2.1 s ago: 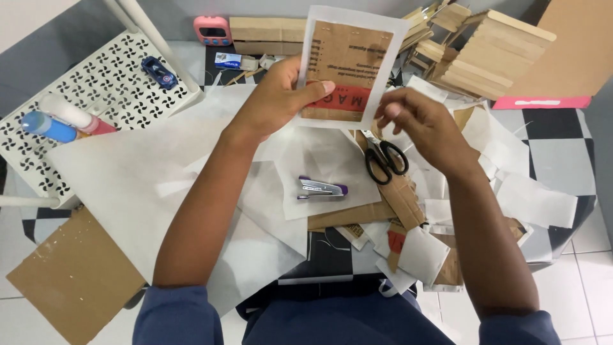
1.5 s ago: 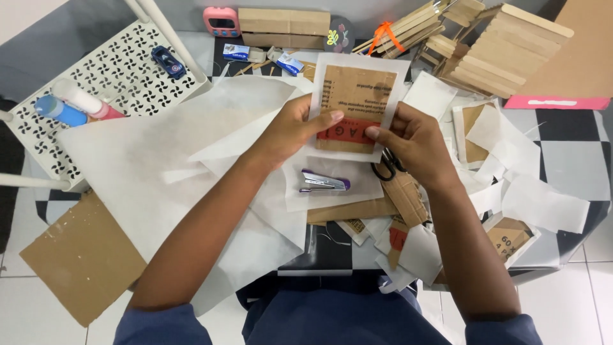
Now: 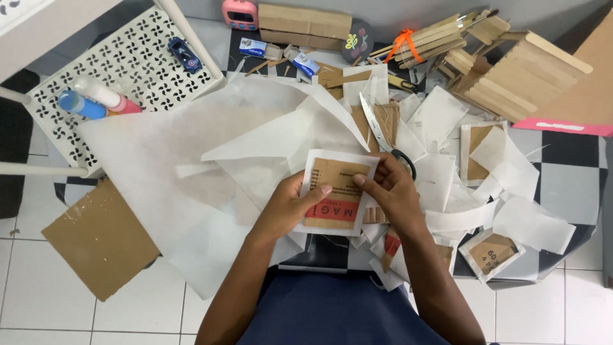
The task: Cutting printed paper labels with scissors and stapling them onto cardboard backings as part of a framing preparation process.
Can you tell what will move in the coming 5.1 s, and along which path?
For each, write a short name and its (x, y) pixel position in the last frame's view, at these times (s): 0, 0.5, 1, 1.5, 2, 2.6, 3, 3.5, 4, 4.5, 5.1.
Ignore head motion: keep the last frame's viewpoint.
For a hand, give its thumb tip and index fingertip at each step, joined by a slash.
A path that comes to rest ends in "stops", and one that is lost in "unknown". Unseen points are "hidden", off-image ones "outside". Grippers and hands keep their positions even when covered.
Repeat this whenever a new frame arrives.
printed cardboard piece with white covering: (335, 193) (334, 185) (330, 180) (334, 177) (331, 178) (330, 180) (335, 179) (337, 180) (328, 170) (328, 166) (324, 162)
left hand: (333, 186)/(338, 182) (329, 174)/(335, 177) (326, 170)/(327, 179) (326, 172)/(325, 180) (324, 170)/(321, 182) (325, 170)/(320, 158) (327, 166)/(329, 159) (330, 178)/(322, 174) (328, 176)/(325, 164) (328, 179)/(327, 167) (323, 179)/(323, 171)
right hand: (354, 177)/(358, 162) (356, 162)/(347, 155) (352, 154)/(345, 150) (355, 154)/(350, 148) (350, 151)/(346, 149) (352, 164)/(349, 162) (355, 167)/(355, 164) (361, 168)/(359, 164) (349, 165)/(345, 163) (345, 164)/(345, 162) (338, 167)/(336, 164)

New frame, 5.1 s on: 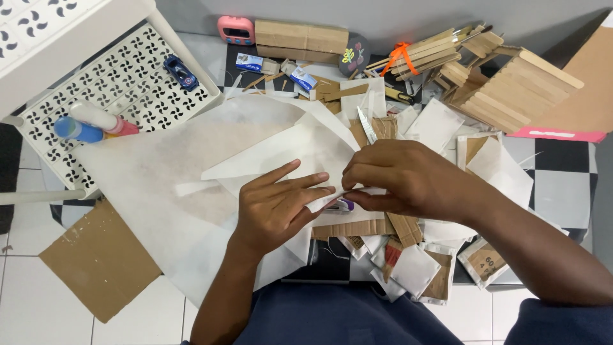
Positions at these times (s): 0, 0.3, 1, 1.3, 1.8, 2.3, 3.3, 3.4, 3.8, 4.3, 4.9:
printed cardboard piece with white covering: (330, 184) (343, 150) (346, 147) (325, 143) (296, 138) (317, 145) (318, 141) (321, 143) (333, 151) stops
small purple stapler: (336, 205) (336, 205) (336, 205) (336, 205) (332, 197) (348, 192) (366, 181) (363, 180) (357, 189) stops
left hand: (329, 200)/(328, 192) (298, 165)/(291, 150) (344, 181)/(345, 186) (332, 178)/(329, 179) (315, 179)/(309, 179) (340, 187)/(328, 183) (334, 186)/(327, 187) (336, 185)/(330, 184) (347, 185)/(339, 183) (345, 186)/(335, 183) (339, 185)/(333, 181)
right hand: (345, 189)/(343, 188) (358, 175)/(365, 180) (346, 189)/(358, 191) (347, 189)/(353, 182) (315, 210)/(320, 187) (347, 202)/(345, 189) (344, 198)/(350, 179) (361, 188)/(343, 182) (348, 198)/(347, 181) (345, 199)/(351, 185) (354, 197)/(357, 186)

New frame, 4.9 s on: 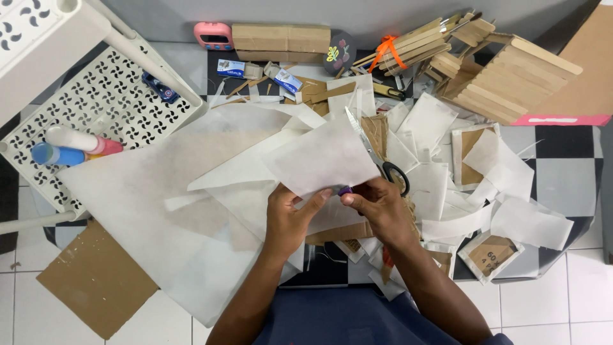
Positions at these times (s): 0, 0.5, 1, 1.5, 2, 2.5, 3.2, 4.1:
printed cardboard piece with white covering: (321, 157) (321, 157) (320, 164) (322, 166) (324, 163) (333, 133) (332, 144) (330, 139)
small purple stapler: (346, 192) (361, 190) (373, 191) (374, 191) (373, 188) (370, 173) (373, 173) (348, 198)
left hand: (329, 191)/(324, 186) (331, 194)/(327, 190) (326, 206)/(324, 203) (331, 206)/(328, 198) (320, 192)/(310, 170) (385, 184)/(370, 161) (337, 179)/(317, 152) (329, 178)/(316, 168)
right hand: (347, 201)/(350, 189) (355, 194)/(356, 177) (369, 197)/(371, 182) (369, 194)/(372, 185) (368, 188)/(370, 184) (371, 177)/(370, 173) (368, 176)/(372, 170) (344, 212)/(347, 188)

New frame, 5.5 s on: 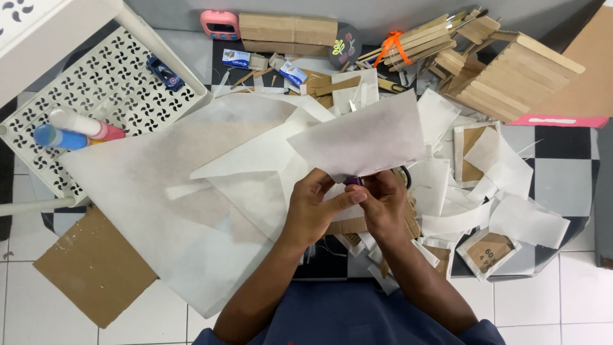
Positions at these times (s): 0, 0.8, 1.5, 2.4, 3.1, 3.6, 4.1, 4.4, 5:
printed cardboard piece with white covering: (360, 137) (332, 124) (350, 178) (351, 132) (331, 145) (344, 148) (328, 130) (334, 140) (327, 144)
small purple stapler: (354, 181) (380, 171) (413, 178) (367, 192) (357, 205) (361, 222) (384, 173) (388, 172) (385, 167)
left hand: (367, 201)/(354, 170) (312, 154)/(310, 159) (318, 186)/(312, 175) (330, 170)/(320, 165) (329, 173)/(318, 163) (321, 176)/(324, 170) (326, 167)/(321, 160) (328, 164)/(319, 153) (329, 144)/(319, 137)
right hand: (354, 190)/(357, 179) (357, 176)/(366, 163) (386, 182)/(394, 171) (341, 175)/(345, 160) (348, 188)/(343, 176) (360, 195)/(353, 190) (350, 168)/(359, 174) stops

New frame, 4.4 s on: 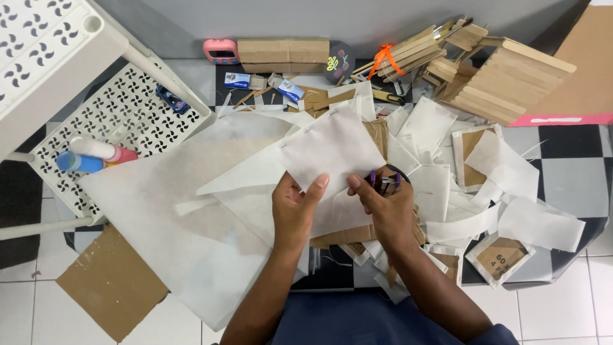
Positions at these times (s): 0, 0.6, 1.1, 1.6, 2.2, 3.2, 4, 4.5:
printed cardboard piece with white covering: (331, 153) (324, 157) (321, 161) (320, 158) (316, 158) (315, 159) (320, 151) (333, 143)
left hand: (326, 176)/(318, 166) (324, 157)/(316, 151) (318, 152)/(311, 150) (322, 160)/(312, 146) (322, 161)/(306, 149) (325, 161)/(306, 147) (322, 160)/(314, 150) (352, 174)/(341, 165)
right hand: (349, 174)/(358, 188) (347, 177)/(356, 189) (356, 183)/(362, 187) (353, 180)/(358, 180) (352, 176)/(362, 176) (345, 175)/(350, 177) (351, 170)/(356, 171) (358, 169)/(360, 174)

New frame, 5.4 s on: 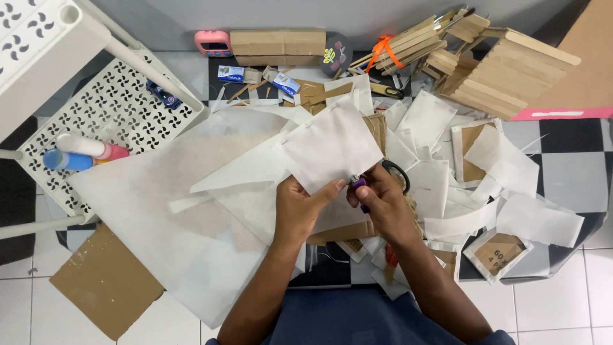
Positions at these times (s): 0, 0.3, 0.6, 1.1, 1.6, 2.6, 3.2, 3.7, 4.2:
printed cardboard piece with white covering: (331, 149) (335, 151) (333, 153) (331, 151) (336, 148) (328, 152) (320, 146) (328, 153) (318, 142)
small purple stapler: (359, 185) (358, 185) (357, 185) (352, 186) (353, 181) (371, 180) (391, 170) (395, 172) (391, 177)
left hand: (344, 183)/(334, 168) (345, 185)/(336, 167) (346, 183)/(335, 168) (344, 183)/(330, 165) (365, 187)/(344, 162) (331, 179)/(322, 176) (326, 174)/(319, 173) (330, 178)/(322, 178) (344, 176)/(325, 159)
right hand: (358, 188)/(350, 174) (358, 190)/(358, 180) (356, 190)/(358, 180) (350, 190)/(353, 180) (350, 181)/(350, 172) (372, 183)/(369, 170) (375, 180)/(384, 158) (366, 173)/(382, 163) (356, 173)/(374, 164)

